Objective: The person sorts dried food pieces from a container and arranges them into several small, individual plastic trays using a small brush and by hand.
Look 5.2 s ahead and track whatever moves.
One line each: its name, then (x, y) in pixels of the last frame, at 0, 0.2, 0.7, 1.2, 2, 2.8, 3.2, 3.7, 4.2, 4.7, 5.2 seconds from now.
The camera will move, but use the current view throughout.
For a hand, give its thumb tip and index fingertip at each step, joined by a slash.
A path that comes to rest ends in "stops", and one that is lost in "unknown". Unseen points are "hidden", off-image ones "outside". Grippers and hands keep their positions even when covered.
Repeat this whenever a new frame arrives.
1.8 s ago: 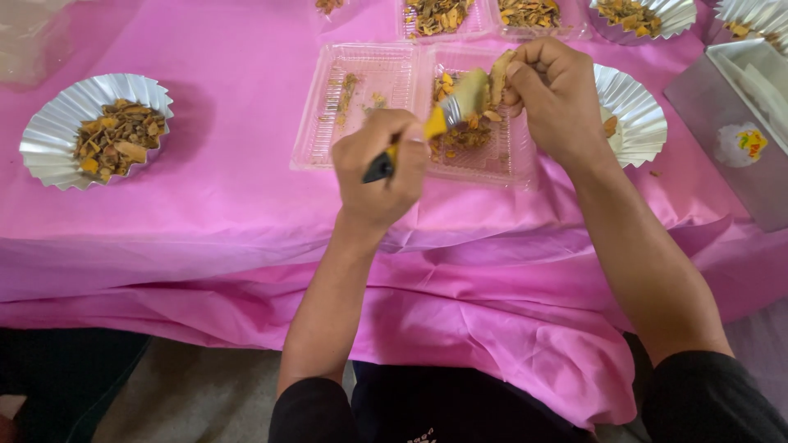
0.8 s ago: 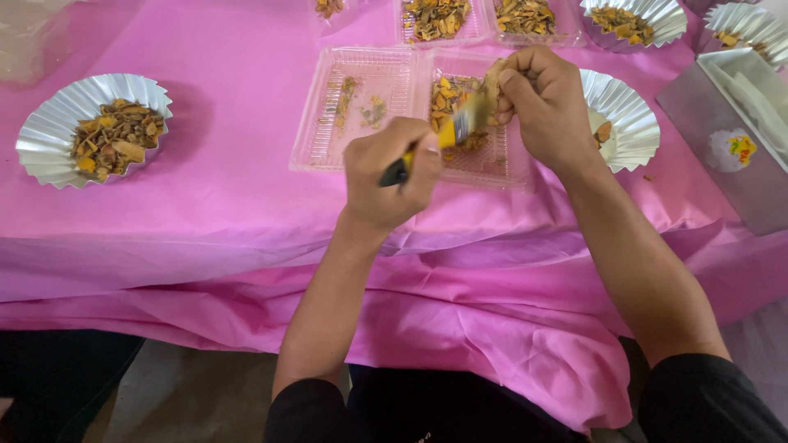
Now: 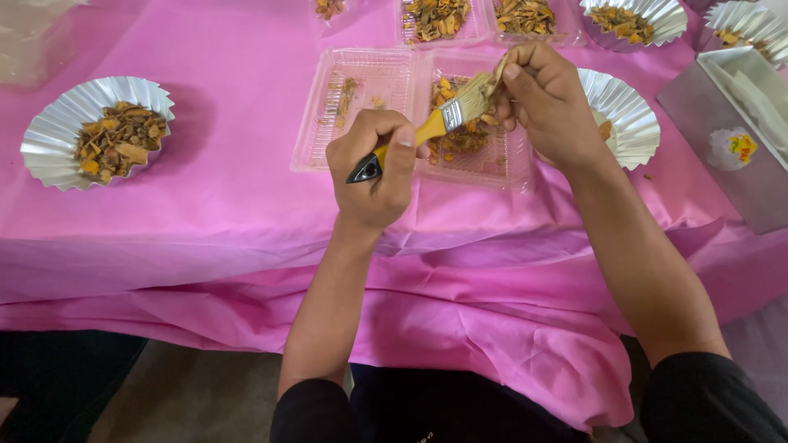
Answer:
yellow-handled paintbrush: (430, 128) (436, 128) (427, 127) (428, 132) (429, 146) (421, 139) (418, 139) (414, 128) stops
long dried orange-brown slice: (497, 74) (496, 73) (489, 71) (495, 69) (495, 73) (497, 78) (586, 135) hidden hidden hidden hidden
left hand: (406, 129)/(411, 135) (414, 134)/(418, 136) (402, 128)/(407, 135) (402, 138)/(409, 144) (407, 141)/(409, 157) (393, 131)/(402, 145) (390, 126)/(397, 145) (377, 131)/(387, 139) stops
right hand: (504, 69)/(502, 77) (502, 70)/(496, 73) (498, 90)/(483, 79) (506, 81)/(488, 66) (511, 79)/(490, 65) (513, 85)/(494, 80) (557, 82)/(562, 69) (493, 89)/(487, 88) (458, 123)/(461, 101) (459, 123)/(463, 111) (476, 119)/(482, 116)

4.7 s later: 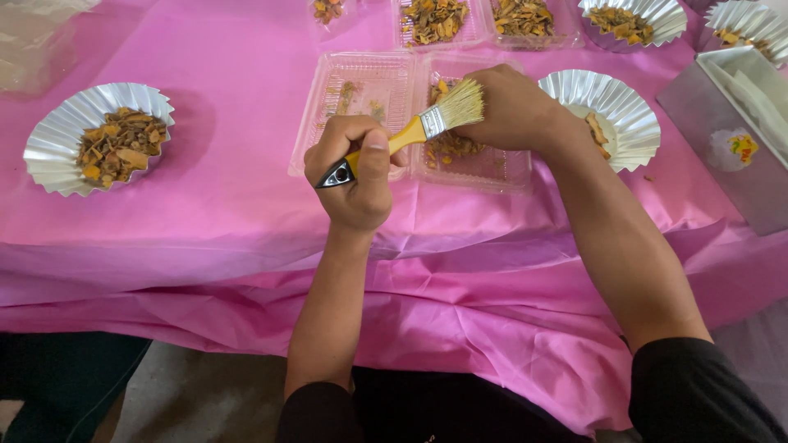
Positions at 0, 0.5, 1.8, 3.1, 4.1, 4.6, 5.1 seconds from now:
small dried brown chip: hidden hidden (479, 80) (496, 67) (498, 64) (581, 129) hidden
right hand: (459, 126)/(462, 113) (475, 122)/(482, 119) (486, 87)/(471, 88) (496, 70)/(489, 71) (498, 67)/(493, 66) (578, 86)/(583, 95) (516, 99)/(511, 98)

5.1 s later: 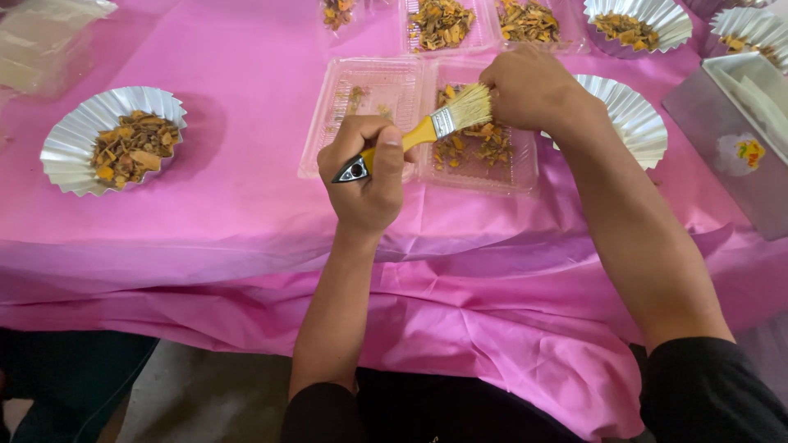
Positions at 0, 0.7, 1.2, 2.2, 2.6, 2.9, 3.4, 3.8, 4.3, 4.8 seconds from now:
yellow-handled paintbrush: (419, 133) (419, 132) (430, 124) (443, 127) (437, 139) (429, 127) (431, 138) (410, 111) (424, 134) (416, 127)
rounded dried orange chip: hidden hidden (485, 85) (485, 76) (482, 78) (481, 73) (477, 78) (487, 71) (587, 105) hidden
left hand: (390, 131)/(394, 143) (390, 130)/(394, 142) (416, 134)/(417, 137) (428, 137)/(431, 143) (417, 138)/(420, 146) (408, 135)/(412, 141) (413, 133)/(416, 149) (371, 121)/(384, 122) (391, 127)/(400, 139) (382, 121)/(392, 139)
right hand: (520, 105)/(516, 104) (508, 106)/(507, 105) (486, 87)/(483, 88) (487, 74)/(489, 72) (484, 71)/(489, 70) (483, 73)/(489, 70) (482, 72)/(485, 74) (491, 72)/(488, 68) (598, 89)/(585, 101) (506, 110)/(510, 115)

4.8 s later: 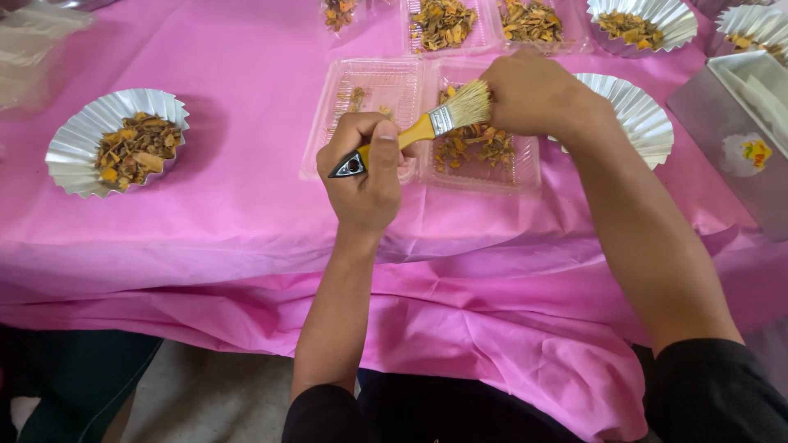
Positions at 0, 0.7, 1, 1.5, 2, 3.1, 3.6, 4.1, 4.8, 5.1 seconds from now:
yellow-handled paintbrush: (417, 129) (419, 131) (413, 128) (423, 128) (417, 132) (409, 125) (429, 122) (427, 148) (414, 119) (418, 118)
thin dried orange sliver: hidden hidden (474, 91) (482, 80) (485, 79) (484, 81) (495, 68) (484, 69) stops
left hand: (382, 124)/(393, 142) (388, 126)/(395, 142) (384, 126)/(391, 135) (393, 132)/(400, 140) (381, 130)/(392, 141) (373, 144)/(381, 142) (409, 145)/(413, 139) (404, 147)/(409, 155) (387, 139)/(396, 137) (391, 134)/(400, 138)
right hand: (509, 111)/(513, 116) (474, 121)/(494, 122) (482, 97)/(475, 101) (486, 84)/(483, 83) (485, 83)/(482, 86) (484, 84)/(496, 80) (485, 80)/(491, 71) stops

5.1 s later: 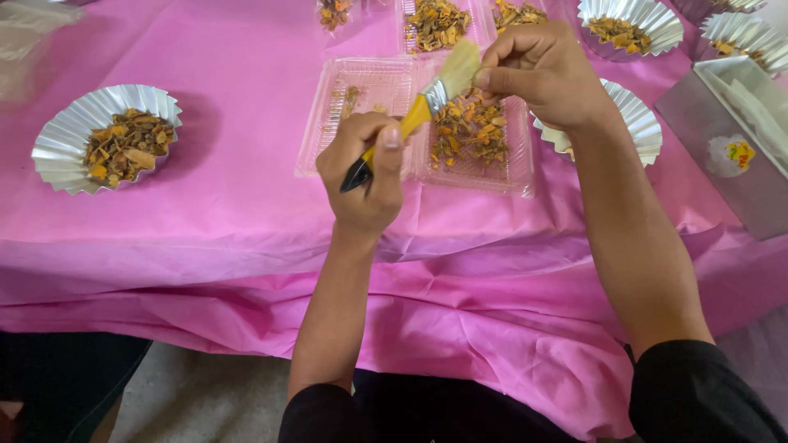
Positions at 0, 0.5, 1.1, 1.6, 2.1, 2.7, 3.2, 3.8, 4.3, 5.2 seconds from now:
yellow-handled paintbrush: (415, 114) (412, 115) (411, 141) (413, 153) (404, 83) (391, 56) (392, 70) (404, 81) (412, 92) (408, 62)
thin dried orange sliver: (477, 74) (478, 73) (478, 75) (488, 92) (570, 107) hidden hidden hidden hidden hidden
dried yellow-orange slice: hidden hidden hidden hidden hidden hidden hidden (469, 71) (478, 58) (486, 50)
left hand: (388, 130)/(396, 135) (385, 132)/(396, 135) (376, 134)/(386, 145) (377, 139)/(387, 153) (360, 111)/(378, 76) (404, 36)/(385, 54) (400, 55)/(388, 71) (407, 71)/(403, 82) (421, 83)/(410, 96) (405, 57)/(404, 66)
right hand: (474, 79)/(484, 77) (476, 76)/(486, 72) (477, 82)/(481, 78) (491, 91)/(486, 88) (584, 105)/(585, 120) (496, 100)/(477, 111) (453, 116)/(450, 115) (473, 59)/(474, 64) (486, 43)/(484, 48) (485, 45)/(488, 49)

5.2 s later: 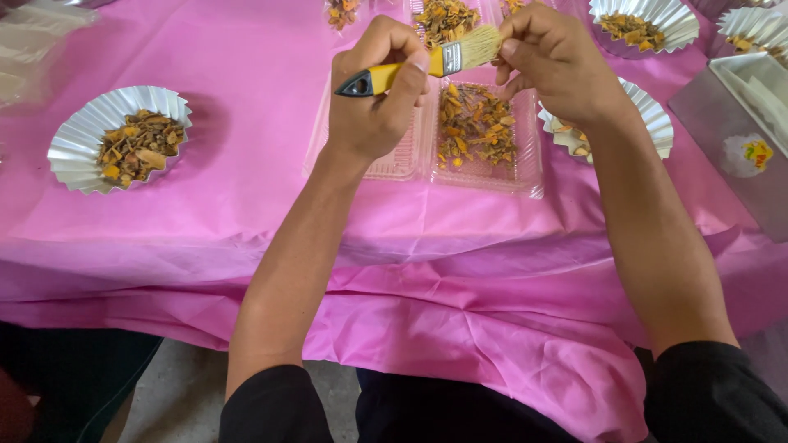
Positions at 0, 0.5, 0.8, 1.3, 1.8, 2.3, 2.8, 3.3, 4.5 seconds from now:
yellow-handled paintbrush: (421, 65) (419, 63) (423, 64) (425, 75) (428, 68) (425, 65) (416, 78) (425, 89) (421, 79)
dried yellow-orange slice: (500, 52) (499, 53) (505, 43) (506, 39) (508, 52) (501, 61) (500, 52) (522, 62) hidden
left hand: (419, 60)/(418, 69) (413, 49)/(411, 63) (421, 54)/(418, 65) (427, 65)/(421, 78) (422, 61)/(424, 74) (417, 61)/(418, 71) (417, 70)/(413, 79) (429, 83)/(422, 94) (424, 67)/(417, 84)
right hand: (498, 46)/(502, 50) (500, 52)/(502, 34) (504, 43)/(506, 35) (508, 44)/(506, 37) (507, 51)/(502, 43) (504, 51)/(502, 45) (507, 49)/(503, 44) (521, 53)/(517, 52) (478, 149)/(488, 143)

